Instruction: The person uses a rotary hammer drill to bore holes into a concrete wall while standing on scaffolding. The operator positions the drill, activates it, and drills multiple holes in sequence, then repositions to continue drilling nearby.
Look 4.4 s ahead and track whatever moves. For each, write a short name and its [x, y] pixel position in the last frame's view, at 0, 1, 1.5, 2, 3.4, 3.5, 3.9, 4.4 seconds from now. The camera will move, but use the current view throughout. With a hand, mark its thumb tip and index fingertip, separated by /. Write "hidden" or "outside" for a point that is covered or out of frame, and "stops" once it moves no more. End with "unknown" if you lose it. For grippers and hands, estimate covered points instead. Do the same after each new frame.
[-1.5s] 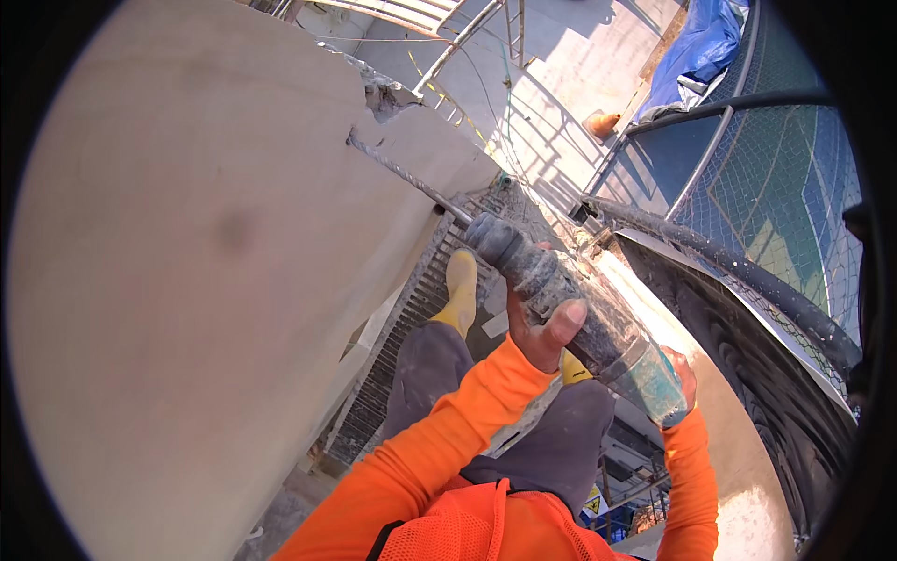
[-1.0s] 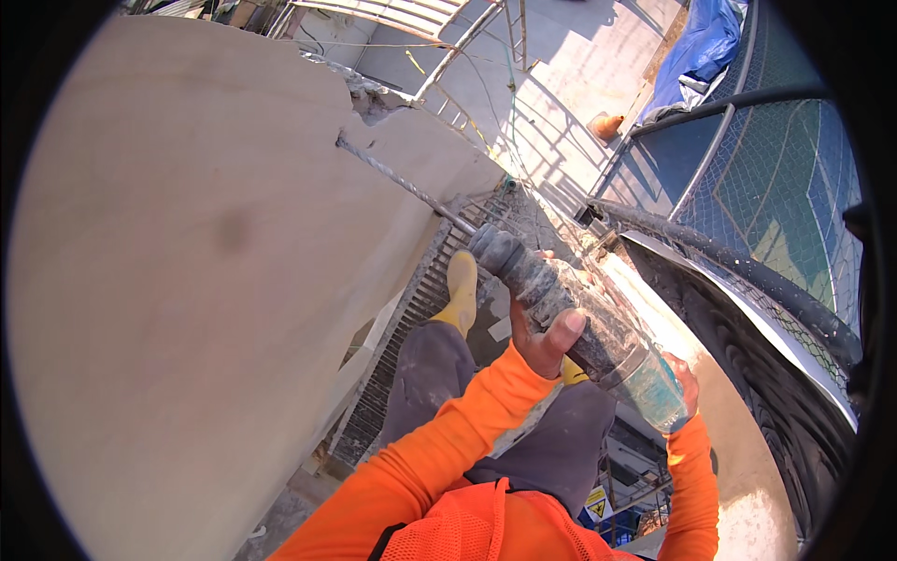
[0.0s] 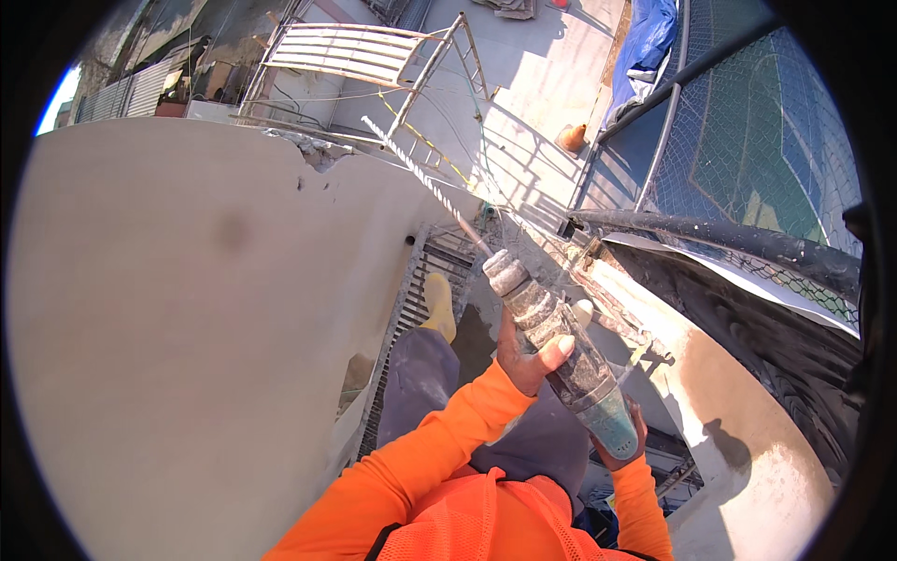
teal and grey rotary hammer drill: [561, 348] [378, 359] [368, 381] [600, 529] [650, 512] [652, 507] [666, 484] [638, 411]
left hand: [566, 342]/[542, 290] [357, 361]/[366, 253] [345, 401]/[369, 243] [609, 557]/[683, 449] outside/[641, 494] [614, 553]/[644, 490] [634, 533]/[663, 464] [609, 442]/[634, 388]
right hand: [630, 408]/[610, 395] [544, 489]/[564, 471] [479, 513]/[500, 501] [543, 507]/[609, 458] [618, 542]/[632, 484] [611, 518]/[626, 481] [577, 526]/[572, 527] [518, 505]/[519, 501]

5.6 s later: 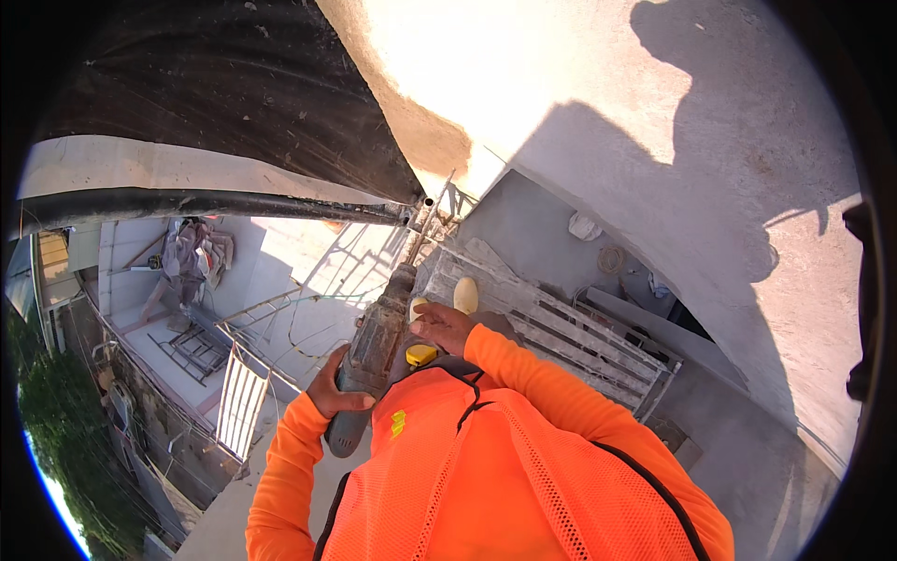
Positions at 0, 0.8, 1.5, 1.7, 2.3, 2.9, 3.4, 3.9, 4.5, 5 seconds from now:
teal and grey rotary hammer drill: [371, 351] [374, 385] [372, 366] [362, 356] [361, 336] [344, 313] [323, 292] [319, 262] [320, 252] [322, 246]
left hand: [373, 402]/[358, 346] [392, 428]/[363, 387] [384, 411]/[359, 357] [373, 397]/[350, 347] [369, 419]/[347, 365] [353, 403]/[309, 362] [326, 365]/[305, 340] [321, 328]/[306, 309] [333, 310]/[314, 294] [324, 303]/[301, 288]
right hand: [410, 324]/[416, 310] [550, 297]/[556, 283] [361, 299]/[354, 309] [354, 286]/[347, 297] [357, 267]/[354, 279] [345, 249]/[341, 258] [318, 261]/[322, 246] [307, 253]/[318, 221] [328, 260]/[325, 213] [329, 239]/[328, 202]

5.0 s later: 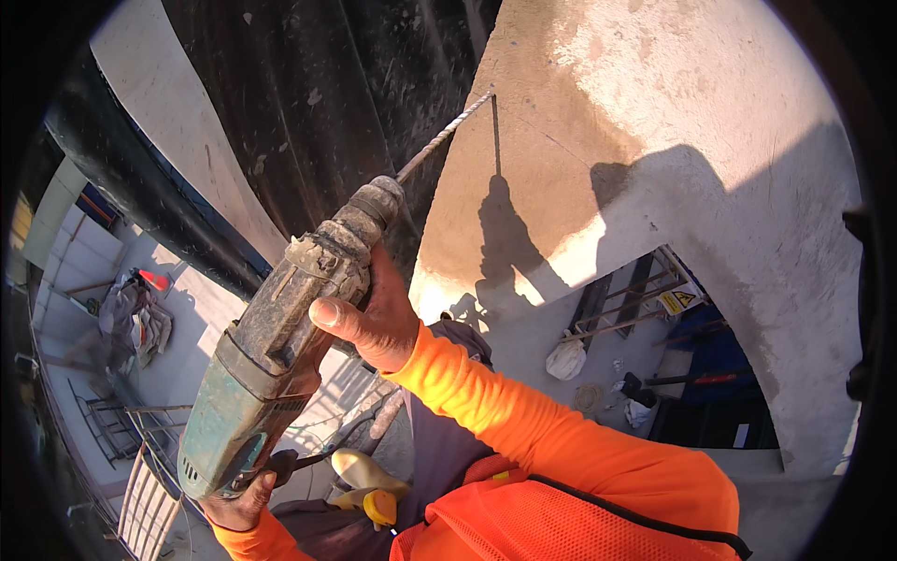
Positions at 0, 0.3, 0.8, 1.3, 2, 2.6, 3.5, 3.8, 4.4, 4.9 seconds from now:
teal and grey rotary hammer drill: [283, 334] [285, 321] [286, 326] [287, 328] [292, 330] [292, 332] [294, 334] [295, 334] [303, 339] [315, 330]
left hand: [270, 473]/[219, 422] [264, 464]/[222, 418] [269, 464]/[228, 420] [274, 466]/[223, 417] [279, 472]/[225, 421] [277, 474]/[224, 422] [280, 472]/[228, 422] [284, 473]/[233, 422] [303, 477]/[238, 422] [309, 472]/[245, 423]
right hand: [317, 311]/[328, 226] [317, 304]/[330, 217] [318, 308]/[331, 221] [319, 307]/[332, 222] [321, 308]/[336, 223] [320, 310]/[333, 225] [321, 311]/[334, 226] [323, 312]/[335, 228] [339, 305]/[346, 230] [345, 298]/[354, 225]

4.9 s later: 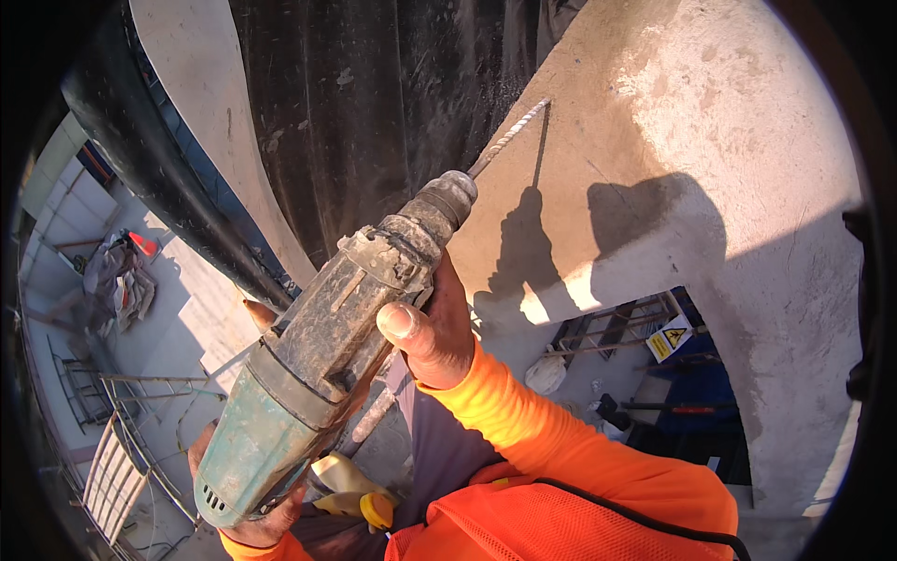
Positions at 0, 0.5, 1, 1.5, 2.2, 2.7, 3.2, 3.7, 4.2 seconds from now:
teal and grey rotary hammer drill: [329, 341] [324, 334] [320, 335] [325, 333] [330, 307] [317, 292] stops
left hand: [306, 489]/[236, 431] [291, 502]/[214, 421] [285, 500]/[203, 421] [296, 493]/[210, 414] [304, 473]/[216, 396] [278, 450]/[217, 372] [273, 440]/[222, 360] [276, 434]/[226, 361] [281, 434]/[227, 360]
right hand: [380, 314]/[388, 226] [391, 301]/[385, 219] [398, 294]/[382, 219] [405, 284]/[386, 213] [419, 254]/[398, 195] [405, 238]/[386, 186] [402, 224]/[395, 179] stops

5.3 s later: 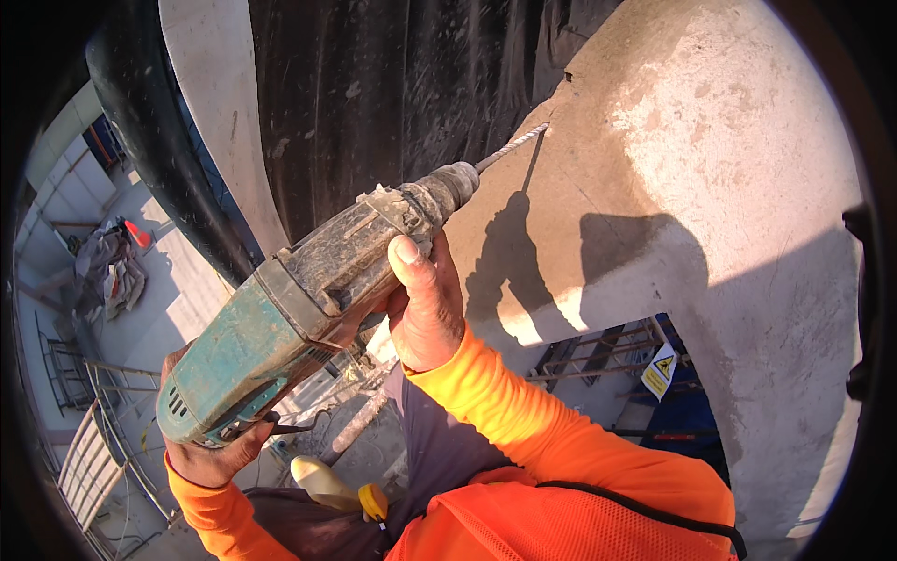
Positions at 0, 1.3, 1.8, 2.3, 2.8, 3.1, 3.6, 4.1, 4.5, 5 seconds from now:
teal and grey rotary hammer drill: [313, 292] [312, 293] [311, 289] [310, 289] [312, 285] [320, 287] [323, 286] [323, 284] stops
left hand: [268, 429]/[221, 355] [275, 433]/[224, 357] [267, 429]/[215, 352] [266, 431]/[211, 352] [265, 420]/[217, 353] [273, 421]/[225, 355] [287, 426]/[239, 364] [281, 423]/[238, 363] [287, 421]/[242, 357] [291, 418]/[245, 353]
right hand: [404, 239]/[392, 198] [418, 233]/[395, 196] [417, 235]/[398, 193] [411, 221]/[392, 192] [408, 222]/[392, 190] [407, 221]/[398, 190] [411, 224]/[399, 197] [415, 223]/[398, 194] [419, 222]/[401, 191] [424, 222]/[405, 193]

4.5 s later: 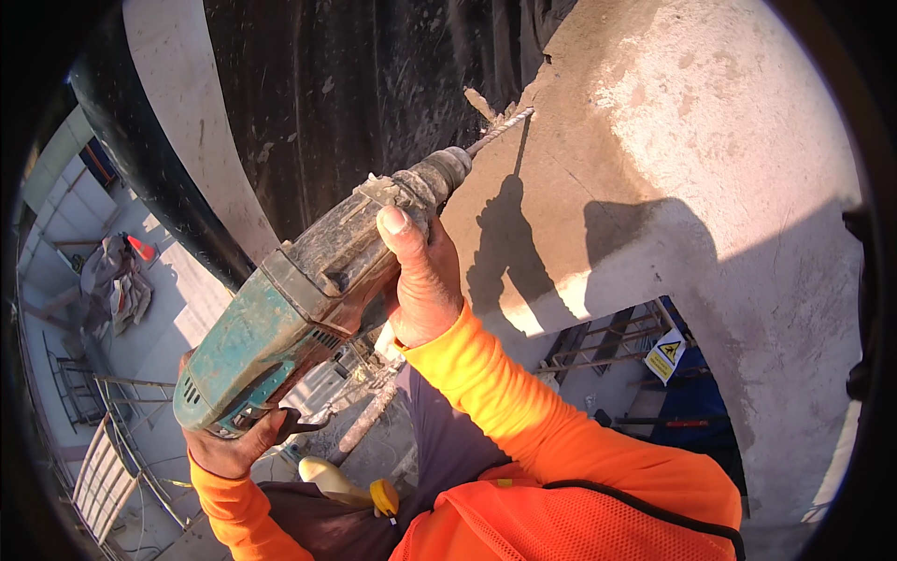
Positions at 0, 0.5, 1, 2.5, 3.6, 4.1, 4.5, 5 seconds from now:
teal and grey rotary hammer drill: [313, 280] [316, 280] [318, 279] [330, 270] [340, 261] [342, 256] [356, 250] [364, 258]
left hand: [281, 419]/[237, 359] [286, 416]/[240, 355] [289, 414]/[236, 344] [298, 406]/[248, 341] [307, 394]/[257, 326] [309, 392]/[256, 323] [322, 383]/[274, 316] [333, 395]/[311, 355]
right hand: [397, 213]/[383, 186] [402, 213]/[388, 187] [408, 208]/[389, 185] [422, 201]/[398, 180] [430, 193]/[410, 172] [433, 190]/[408, 170] [449, 178]/[423, 167] [430, 177]/[442, 173]

